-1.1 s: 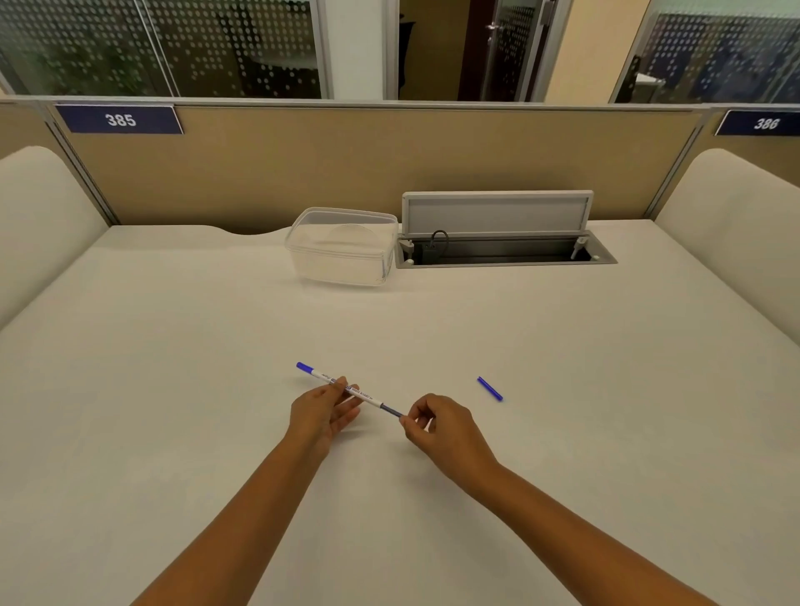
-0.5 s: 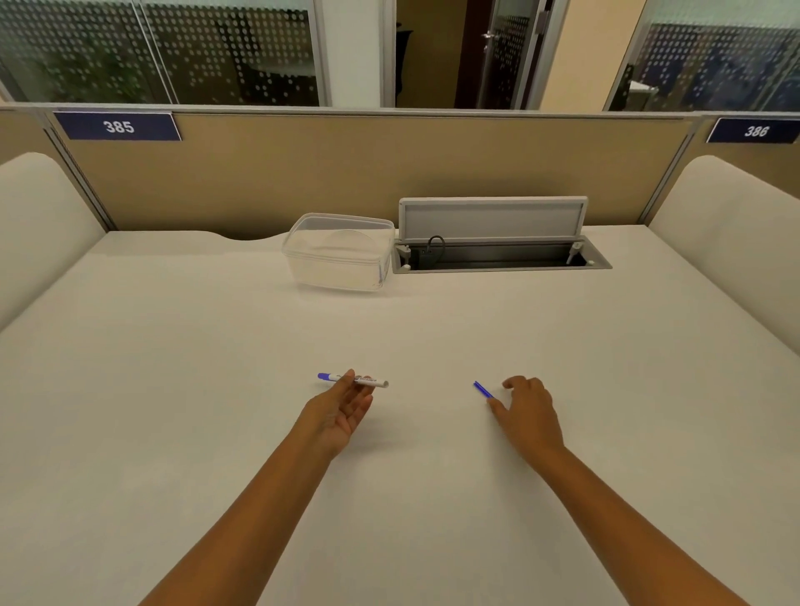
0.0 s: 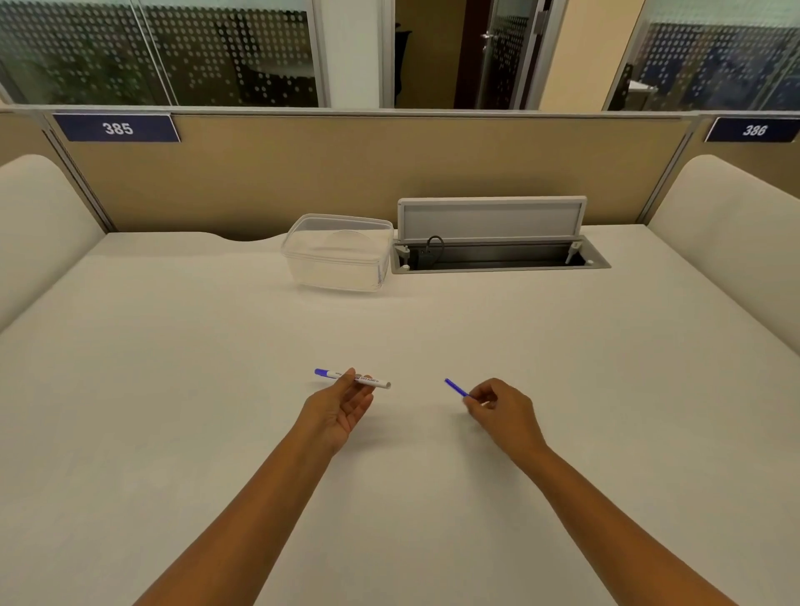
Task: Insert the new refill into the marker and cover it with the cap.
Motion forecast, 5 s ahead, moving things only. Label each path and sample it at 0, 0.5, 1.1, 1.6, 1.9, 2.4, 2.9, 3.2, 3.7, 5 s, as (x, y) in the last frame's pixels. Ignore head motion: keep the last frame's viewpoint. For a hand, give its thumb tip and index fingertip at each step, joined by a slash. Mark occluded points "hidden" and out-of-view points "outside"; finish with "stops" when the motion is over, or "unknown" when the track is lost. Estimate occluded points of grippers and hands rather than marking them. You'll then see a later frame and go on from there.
white marker with blue cap: (352, 379) (351, 377) (350, 374) (364, 372) (367, 366) (378, 359) (376, 354) (368, 356) (376, 358) (377, 360)
slim blue end plug: (458, 389) (409, 391) (407, 397) (417, 400) (427, 385) (428, 385) (430, 386) (421, 386) (435, 389) (420, 411)
left hand: (358, 373)/(362, 378) (355, 371)/(361, 377) (355, 369)/(362, 371) (371, 366)/(378, 371) (375, 360)/(383, 364) (383, 354)/(389, 353) (382, 350)/(389, 349) (375, 352)/(380, 351) (381, 353)/(389, 353) (384, 356)/(391, 362)
right hand: (467, 399)/(471, 400) (418, 401)/(425, 399) (417, 407)/(423, 406) (415, 400)/(418, 401) (433, 380)/(432, 387) (436, 384)/(434, 406) (435, 375)/(427, 413) (428, 386)/(435, 397) (443, 369)/(434, 408) (427, 400)/(426, 423)

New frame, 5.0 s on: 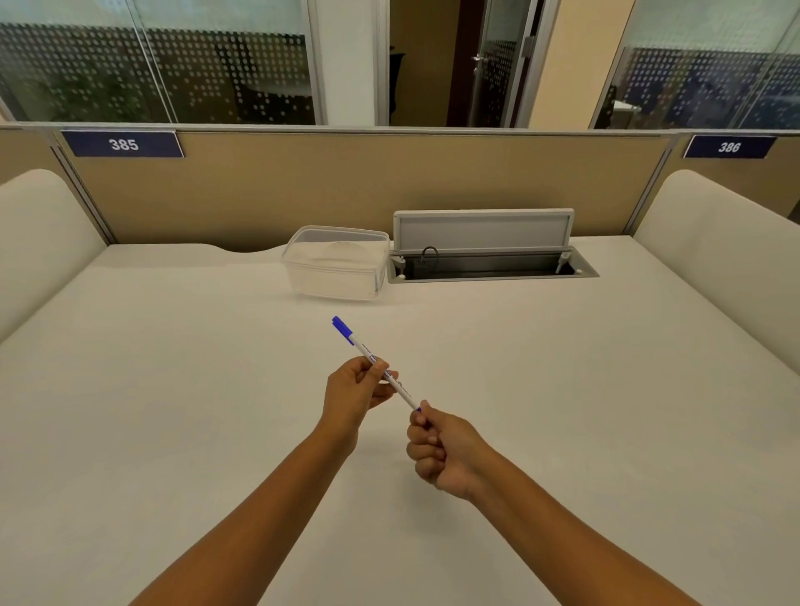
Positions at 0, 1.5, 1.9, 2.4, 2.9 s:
white marker with blue cap: (375, 362) (371, 366) (374, 361) (374, 358) (397, 360)
left hand: (382, 359)/(389, 365) (389, 369)/(395, 371) (393, 366)/(405, 368) (392, 364)/(402, 363) (414, 378)/(419, 382)
right hand: (423, 401)/(423, 422) (405, 405)/(413, 410) (425, 393)/(415, 421) (418, 396)/(411, 417) (414, 401)/(415, 403)

